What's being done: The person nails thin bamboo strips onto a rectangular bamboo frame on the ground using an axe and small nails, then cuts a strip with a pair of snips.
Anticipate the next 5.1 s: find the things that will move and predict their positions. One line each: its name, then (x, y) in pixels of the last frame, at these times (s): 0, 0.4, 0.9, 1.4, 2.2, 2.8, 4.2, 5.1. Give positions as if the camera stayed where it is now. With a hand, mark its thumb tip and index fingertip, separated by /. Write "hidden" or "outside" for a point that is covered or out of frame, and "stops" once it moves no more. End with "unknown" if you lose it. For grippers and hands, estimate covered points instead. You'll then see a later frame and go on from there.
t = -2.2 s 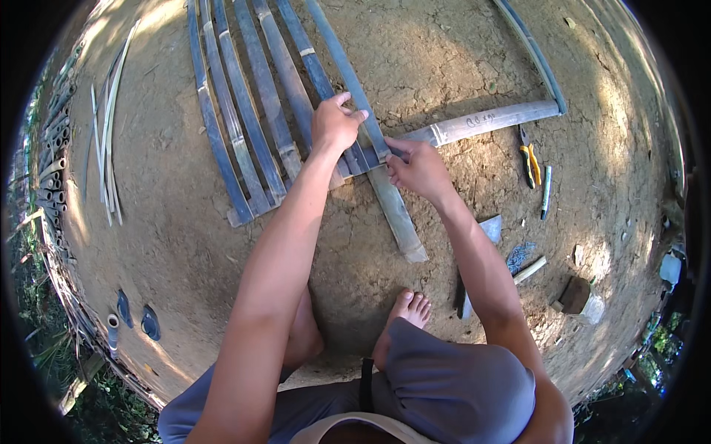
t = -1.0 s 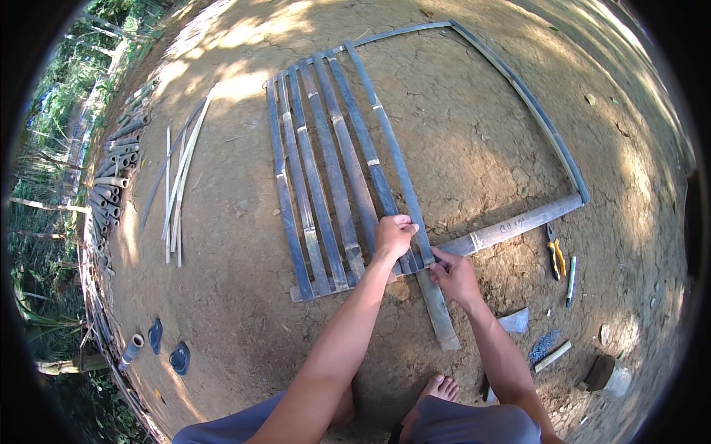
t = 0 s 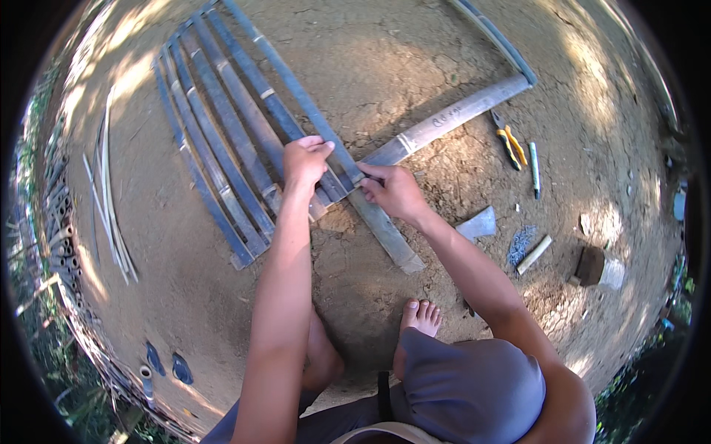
axe with dark handle: (469, 241) (469, 241) (469, 241) (469, 241) (469, 241) (469, 241) (469, 241) (453, 208)
small nail: hidden hidden hidden hidden (452, 235) (337, 169) (351, 172) (355, 171)
left hand: (333, 144)/(324, 141) (318, 143)/(304, 139) (304, 167)/(291, 159) (324, 178)/(311, 167) (441, 254)/(446, 239) (343, 168)/(341, 163) (347, 167)/(344, 163) (351, 170)/(352, 166)
right hand: (363, 183)/(357, 167) (362, 188)/(357, 170) (535, 229)/(537, 221) (535, 232)/(536, 228) (455, 240)/(462, 238) (372, 184)/(365, 161) (426, 212)/(430, 187) (438, 245)/(451, 214)

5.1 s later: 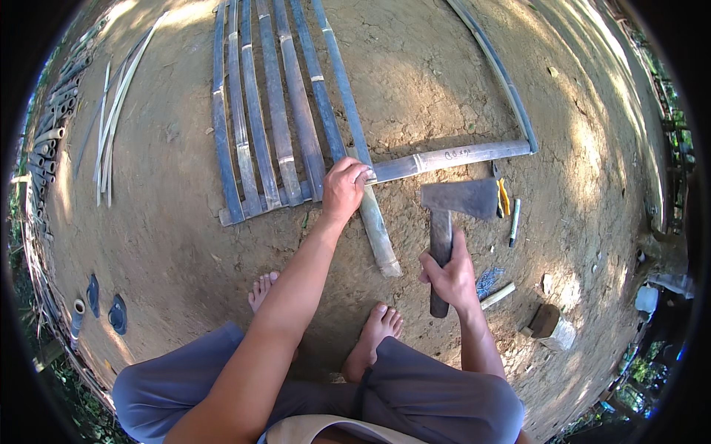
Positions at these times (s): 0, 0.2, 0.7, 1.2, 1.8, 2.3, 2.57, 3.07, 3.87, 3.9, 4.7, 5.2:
axe with dark handle: (444, 228) (409, 185) (395, 181) (409, 183) (421, 209) (415, 201) (412, 199) (412, 198) (399, 188) (391, 187) (423, 243) (431, 248)
left hand: (364, 172)/(366, 169) (367, 172)/(368, 169) (370, 172)/(368, 170) (367, 172)/(369, 168) (387, 105)/(380, 105) (398, 121)/(373, 132) (399, 120)/(373, 132) (399, 120)/(374, 132) (392, 123)/(373, 131) (392, 123)/(373, 131) (388, 117)/(377, 124) (366, 131)/(366, 125)
right hand: (423, 255)/(440, 234) (405, 213)/(421, 181) (398, 206)/(411, 182) (403, 210)/(419, 182) (411, 237)/(430, 208) (404, 230)/(425, 201) (401, 228)/(422, 199) (400, 227)/(422, 199) (393, 214)/(411, 187) (392, 218)/(408, 191) (412, 257)/(424, 242) (500, 275)/(502, 270)

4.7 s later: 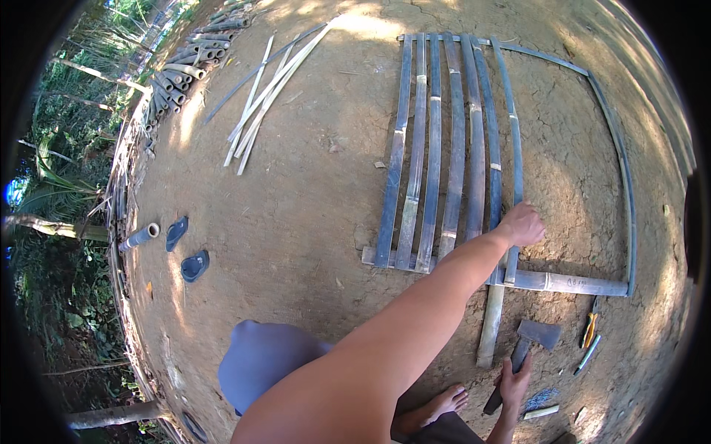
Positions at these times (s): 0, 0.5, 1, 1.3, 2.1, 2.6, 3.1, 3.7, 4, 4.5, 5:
short wide bamboo piece: (491, 320) (491, 320) (491, 320) (491, 320) (491, 320) (491, 320) (491, 320) (491, 320) (491, 320) (491, 320) (499, 306)
small nail: hidden hidden hidden (538, 344) (514, 277) (514, 278) (512, 276) hidden hidden hidden hidden
left hand: (540, 231)/(529, 233) (524, 241)/(525, 236) (537, 334)/(536, 331) (523, 344)/(529, 338) (502, 294)/(517, 267) (503, 291)/(513, 270) (511, 276)/(512, 270) (508, 274)/(512, 269) (509, 275)/(512, 270) (510, 276)/(510, 272) (457, 278)/(456, 279)
right hand: (507, 358)/(521, 349) (558, 396)/(562, 392) (565, 395)/(566, 395) (538, 351)/(540, 344) (517, 277)/(519, 276) (519, 282)/(519, 275) (518, 288)/(525, 268) (511, 293)/(513, 273) (512, 294)/(514, 274) (508, 296)/(526, 275) (484, 323)/(506, 304)

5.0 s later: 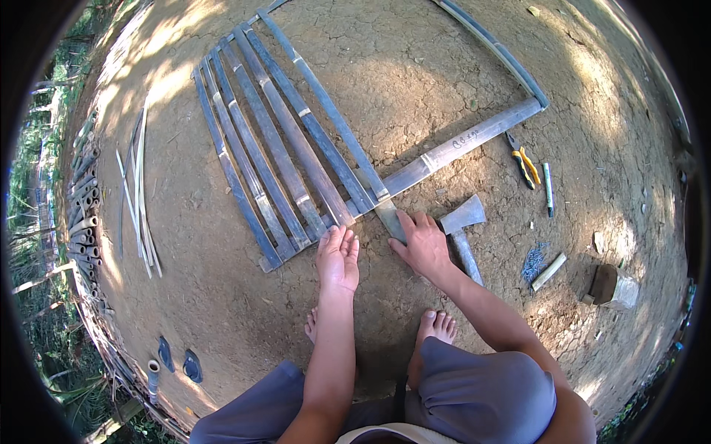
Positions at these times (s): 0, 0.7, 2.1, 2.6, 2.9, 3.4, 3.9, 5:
long blue-grey bamboo strip: (322, 95) (322, 95) (300, 83) stops
short wide bamboo piece: (391, 220) (394, 211) (400, 231) stops
left hand: (332, 226)/(335, 227) (309, 217)/(319, 216) (313, 152)/(316, 157) (334, 140)/(315, 148) (334, 138)/(314, 146) (334, 137)/(316, 146) (334, 137)/(316, 148) (305, 136)/(289, 146)
right hand: (394, 243)/(400, 211) (395, 238)/(405, 206) (377, 204)/(379, 180) stops

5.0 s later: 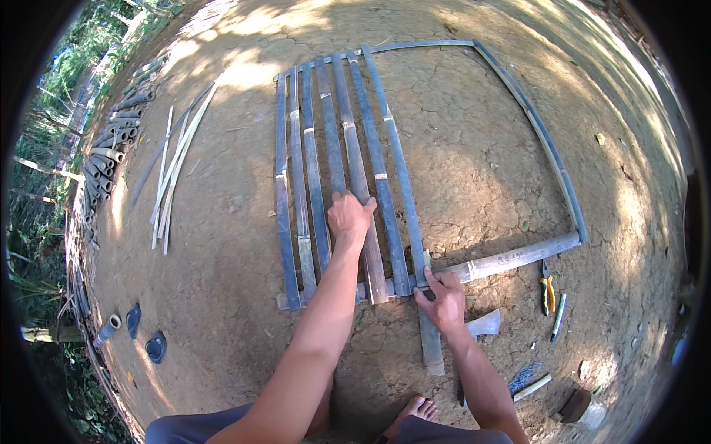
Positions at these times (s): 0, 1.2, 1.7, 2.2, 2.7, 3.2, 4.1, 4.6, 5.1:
left hand: (371, 199)/(351, 201) (416, 199)/(399, 206) (416, 200)/(400, 207) (448, 253)/(430, 255) outside (376, 295)/(383, 288) (407, 271)/(406, 268) (416, 272)/(414, 267) (416, 271)/(414, 268)

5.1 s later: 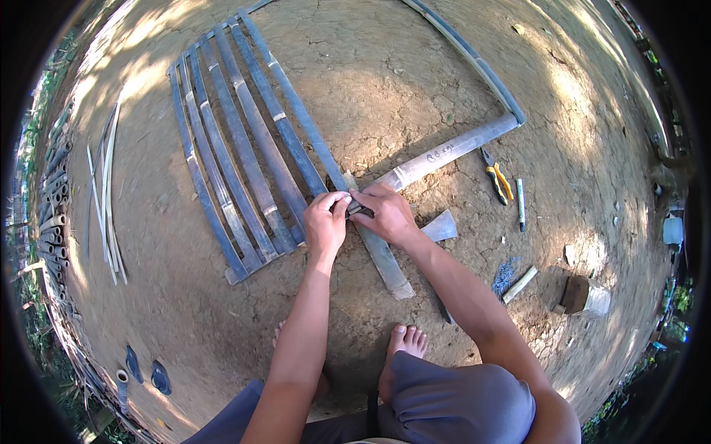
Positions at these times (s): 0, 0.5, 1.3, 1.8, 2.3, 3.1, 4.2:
axe with dark handle: (433, 242) (433, 242) (439, 262) (374, 207) (363, 206) (383, 205) (383, 212)
left hand: (346, 198)/(344, 195) (344, 200)/(343, 196) (351, 201)/(352, 196) (354, 203)/(354, 199) (356, 203)/(355, 200) (354, 204)/(354, 198) (362, 150)/(346, 162)
right hand: (356, 220)/(353, 194) (444, 197)/(452, 179) (435, 263)/(444, 268) (389, 229)/(396, 194) (387, 226)/(390, 189) (394, 223)/(404, 184) (383, 229)/(394, 219)

